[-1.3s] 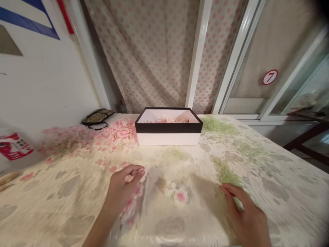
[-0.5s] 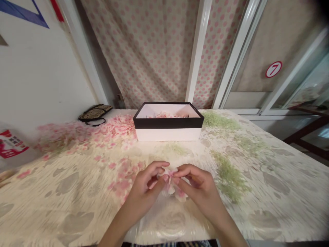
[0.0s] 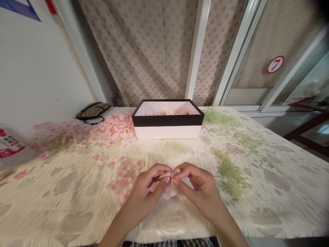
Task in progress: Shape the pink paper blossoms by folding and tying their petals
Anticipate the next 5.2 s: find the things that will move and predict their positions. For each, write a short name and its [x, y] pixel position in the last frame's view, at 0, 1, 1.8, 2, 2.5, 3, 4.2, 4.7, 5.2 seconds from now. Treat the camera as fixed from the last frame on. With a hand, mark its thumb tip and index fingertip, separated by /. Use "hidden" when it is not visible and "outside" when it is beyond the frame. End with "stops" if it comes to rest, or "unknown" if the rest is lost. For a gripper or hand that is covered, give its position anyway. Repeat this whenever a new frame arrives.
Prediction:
pink paper blossom sprig: hidden hidden hidden hidden [177, 188] [173, 192] [176, 203] [178, 214] [185, 221]
layered pink paper blossom: [170, 180] [170, 181] [172, 180] [174, 183] [202, 179] [197, 186] [191, 214] [192, 220] [190, 226]
left hand: [170, 177]/[173, 174] [164, 175]/[164, 159] [166, 183]/[170, 166] [167, 189]/[175, 172] [173, 189]/[174, 179] [165, 187]/[170, 175] [185, 210]/[192, 193] [182, 215]/[198, 211] [180, 219]/[202, 221]
right hand: [176, 181]/[176, 184] [176, 186]/[171, 189] [178, 181]/[178, 181] [180, 182]/[176, 173] [200, 180]/[203, 182] [199, 189]/[201, 190] [191, 212]/[188, 215] [193, 216]/[189, 221] [190, 213]/[190, 228]

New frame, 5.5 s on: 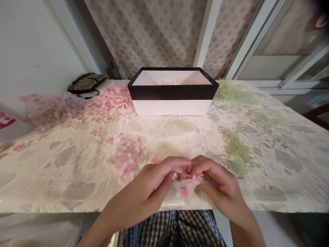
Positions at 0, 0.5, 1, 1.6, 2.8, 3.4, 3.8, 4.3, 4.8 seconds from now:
pink paper blossom sprig: [184, 185] [173, 179] hidden hidden hidden hidden hidden hidden hidden
layered pink paper blossom: [195, 179] [197, 198] hidden hidden hidden hidden hidden hidden hidden
layered pink paper blossom: hidden hidden hidden hidden [169, 153] [176, 155] [177, 168] stops
left hand: [174, 180]/[195, 167] [176, 167]/[178, 176] [162, 164]/[170, 166] [129, 155]/[131, 148] [171, 150]/[171, 159] [177, 158]/[176, 161] [176, 164]/[178, 163] [174, 164]/[179, 164] [171, 170]/[176, 167]
right hand: [195, 180]/[194, 180] [199, 199]/[192, 206] unknown

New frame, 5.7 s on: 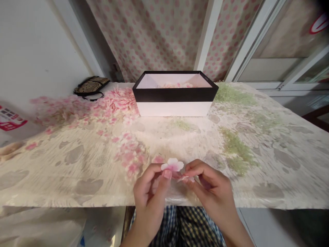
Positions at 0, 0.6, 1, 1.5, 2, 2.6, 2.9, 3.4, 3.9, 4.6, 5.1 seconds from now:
layered pink paper blossom: [174, 167] [179, 179] [184, 185] [211, 175] [227, 168] [219, 167] [217, 169] [195, 190] [197, 191] [195, 188] [191, 192]
thin pale green stem: hidden hidden hidden hidden hidden [181, 131] [174, 172] [179, 178] [183, 183] [181, 181] [182, 188]
left hand: [168, 172]/[173, 171] [173, 181]/[178, 181] [176, 186]/[182, 191] [175, 177]/[183, 176] [191, 127]/[193, 131] [186, 126]/[189, 132] [185, 169]/[187, 169] [188, 180]/[180, 176] [192, 187]/[181, 179] [188, 182]/[177, 173] [187, 187]/[180, 183]
right hand: [187, 178]/[188, 181] [190, 193]/[192, 198] [188, 190]/[188, 195] [209, 179]/[210, 179] [223, 170]/[225, 169] [221, 172]/[222, 172] [218, 173]/[219, 171] [192, 187]/[193, 195] [193, 188]/[197, 195] [192, 187]/[193, 189] [195, 189]/[192, 195]

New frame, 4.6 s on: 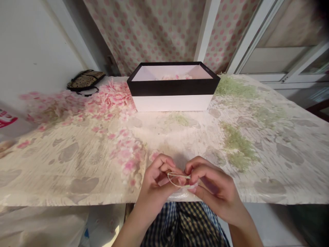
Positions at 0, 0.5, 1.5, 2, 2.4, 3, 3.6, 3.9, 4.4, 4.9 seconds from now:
layered pink paper blossom: [193, 187] [188, 190] [178, 155] stops
thin pale green stem: [178, 179] [179, 186] hidden hidden hidden hidden hidden hidden hidden hidden
pink paper blossom: hidden hidden [191, 183] [202, 185] [182, 175] [173, 171] [177, 163] [178, 164] [181, 166] [192, 173]
left hand: [186, 180]/[175, 171] [185, 186]/[178, 181] [159, 176]/[176, 167] [180, 193]/[200, 185] [180, 171]/[183, 172] [171, 162]/[172, 165] [176, 165]/[179, 158] [176, 168]/[179, 163] [177, 172]/[183, 165] [144, 175]/[146, 166]
right hand: [190, 185]/[191, 188] [193, 187]/[190, 194] [198, 179]/[193, 182] [197, 188]/[200, 198] [222, 161]/[220, 159] [227, 152]/[222, 152] [197, 168]/[192, 166] [185, 168]/[180, 169] [185, 168]/[184, 170] [190, 171]/[193, 175]

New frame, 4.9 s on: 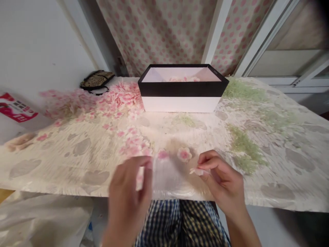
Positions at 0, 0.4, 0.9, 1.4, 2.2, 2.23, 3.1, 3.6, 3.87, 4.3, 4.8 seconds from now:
layered pink paper blossom: [185, 154] [185, 154] [185, 154] [185, 154] [185, 154] [185, 154] [189, 168] [186, 171] [185, 172] [188, 198] [184, 199]
thin pale green stem: hidden hidden hidden hidden hidden hidden hidden hidden [191, 167] [196, 193] [196, 192]
pink paper blossom: [199, 172] [197, 175] [192, 178] [193, 179] [214, 160] [214, 160] [205, 159] [208, 159] [212, 162] [205, 189] [210, 205]
pink paper blossom: hidden [136, 165] [186, 170] [189, 171] [213, 158] [213, 158] [204, 158] [207, 158] [212, 161] [205, 190] [211, 207]
left hand: [153, 170]/[155, 162] [139, 165]/[137, 166] [184, 175]/[189, 161] [185, 173]/[188, 161] [178, 162]/[189, 155] [179, 163]/[190, 155] [193, 167]/[196, 165] [189, 167]/[192, 165] [187, 167]/[190, 173] [193, 184]/[199, 193] [191, 186]/[200, 194]
right hand: [197, 170]/[200, 173] [196, 171]/[198, 174] [191, 177]/[190, 179] [191, 180]/[194, 182] [211, 158]/[211, 158] [211, 158]/[211, 157] [204, 159]/[203, 158] [207, 158]/[207, 155] [208, 160]/[208, 159] [201, 188]/[202, 190] [208, 206]/[208, 210]

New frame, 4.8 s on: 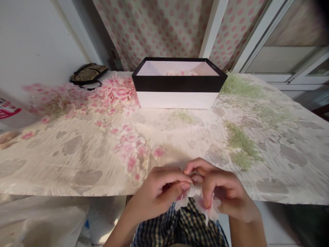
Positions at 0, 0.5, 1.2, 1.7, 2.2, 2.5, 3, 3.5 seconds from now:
layered pink paper blossom: [180, 200] [183, 204] [181, 154] [179, 148] stops
pink paper blossom: [208, 207] [202, 194] [184, 149] [188, 145] stops
pink paper blossom: [208, 207] [202, 193] hidden hidden hidden hidden hidden hidden
pink paper blossom: [158, 152] [158, 152] [158, 152] [161, 153] [178, 163] [189, 162] [190, 163] [195, 169]
left hand: [188, 184]/[196, 193] [189, 190]/[191, 201] [176, 160]/[184, 155] [156, 154]/[159, 142] [170, 162]/[178, 160] [178, 169]/[190, 174] [182, 174]/[194, 176] [181, 184]/[197, 177]
right hand: [205, 206]/[205, 210] [197, 192]/[199, 196] [228, 159]/[231, 152] [239, 155]/[236, 155] [229, 162]/[224, 158] [209, 169]/[207, 162] [195, 173]/[193, 173] [192, 172]/[191, 167]

